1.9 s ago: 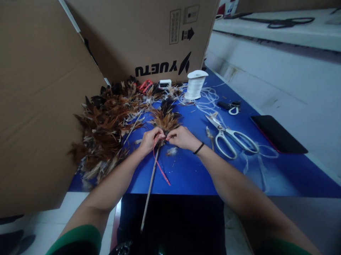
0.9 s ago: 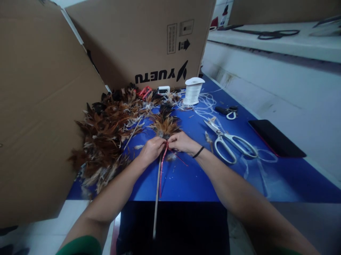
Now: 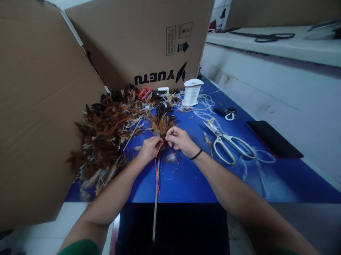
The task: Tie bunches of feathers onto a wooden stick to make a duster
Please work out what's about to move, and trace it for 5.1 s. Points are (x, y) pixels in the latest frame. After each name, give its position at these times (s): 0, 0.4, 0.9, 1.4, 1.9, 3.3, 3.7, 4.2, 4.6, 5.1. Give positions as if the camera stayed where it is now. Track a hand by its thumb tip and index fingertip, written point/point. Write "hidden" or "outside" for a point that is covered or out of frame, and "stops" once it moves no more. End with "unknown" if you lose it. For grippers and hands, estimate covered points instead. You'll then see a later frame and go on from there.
red string: (157, 156) (174, 159) (180, 158) (179, 158) (180, 162) (185, 164) stops
right hand: (164, 139)/(167, 138) (171, 141)/(170, 138) (165, 145)/(167, 137) (165, 141)/(163, 142) (166, 145)/(165, 148) (165, 143)/(163, 145) stops

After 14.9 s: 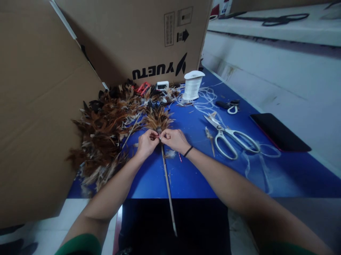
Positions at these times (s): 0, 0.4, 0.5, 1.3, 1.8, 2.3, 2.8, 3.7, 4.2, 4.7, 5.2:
feather duster on wooden stick: (159, 127) (159, 126) (159, 126) (164, 128) (163, 128) (161, 127) (151, 125) (156, 119) (156, 111) (154, 91) (154, 87)
red string: (180, 156) (180, 156) (180, 156) (183, 152) (178, 154) (178, 155) (170, 148) (175, 138) (179, 151) (175, 135) (171, 131)
left hand: (158, 139)/(158, 136) (157, 138)/(156, 135) (157, 138)/(156, 135) (153, 138)/(155, 134) (152, 137)/(154, 131) (160, 134)/(160, 134) (157, 131)/(159, 130) (153, 130)/(160, 131) (158, 124)/(157, 125) (159, 111)/(156, 110) (157, 99)/(154, 105)
right hand: (163, 137)/(161, 138) (164, 136)/(163, 137) (164, 135)/(164, 136) (169, 132)/(168, 135) (165, 137)/(171, 137) (164, 134)/(170, 138) (162, 132)/(161, 134) (165, 126)/(164, 129) (161, 122)/(164, 126) (155, 105)/(161, 113) (157, 99)/(158, 104)

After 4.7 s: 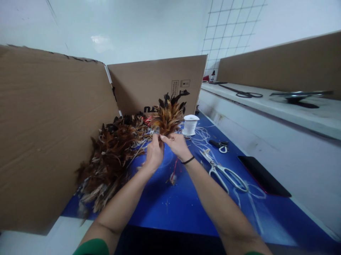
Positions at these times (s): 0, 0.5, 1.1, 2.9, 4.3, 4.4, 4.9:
feather duster on wooden stick: (164, 127) (164, 125) (168, 123) (173, 120) (163, 115) (162, 114) (144, 110)
red string: (176, 163) (173, 159) (181, 159) (183, 158) (173, 130) (171, 128) (166, 126)
left hand: (165, 141)/(163, 140) (165, 133)/(162, 136) (166, 132)/(165, 142) (168, 134)/(168, 127) unknown
right hand: (162, 136)/(166, 143) (165, 133)/(165, 137) (168, 134)/(167, 136) (169, 131)/(170, 137) (176, 132)/(174, 131) (176, 131)/(175, 131) (190, 134)/(188, 135)

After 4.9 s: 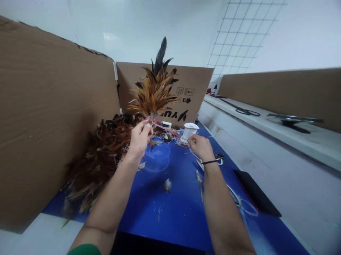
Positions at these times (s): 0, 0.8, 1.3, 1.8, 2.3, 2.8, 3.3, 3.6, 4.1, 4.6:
feather duster on wooden stick: (150, 110) (144, 107) (153, 110) (173, 123) (173, 123) (177, 124) stops
red string: (168, 130) (165, 135) (167, 138) (177, 153) (168, 136) (173, 150) (171, 153) (172, 152) (173, 132) (172, 133)
left hand: (152, 124)/(151, 130) (147, 122)/(147, 122) (153, 125)/(152, 128) (168, 135)/(166, 142) (167, 136)/(169, 134) (171, 138)/(171, 131) (170, 135)/(169, 132) (170, 136)/(168, 135) (174, 133)/(168, 135) (169, 131)/(172, 147)
right hand: (190, 141)/(188, 142) (197, 152)/(196, 151) (201, 142)/(195, 140) (169, 138)/(167, 141) (173, 136)/(168, 139) (172, 135)/(170, 138) (173, 135)/(170, 141) (170, 135)/(168, 139) (173, 133)/(171, 139) (171, 135)/(170, 141)

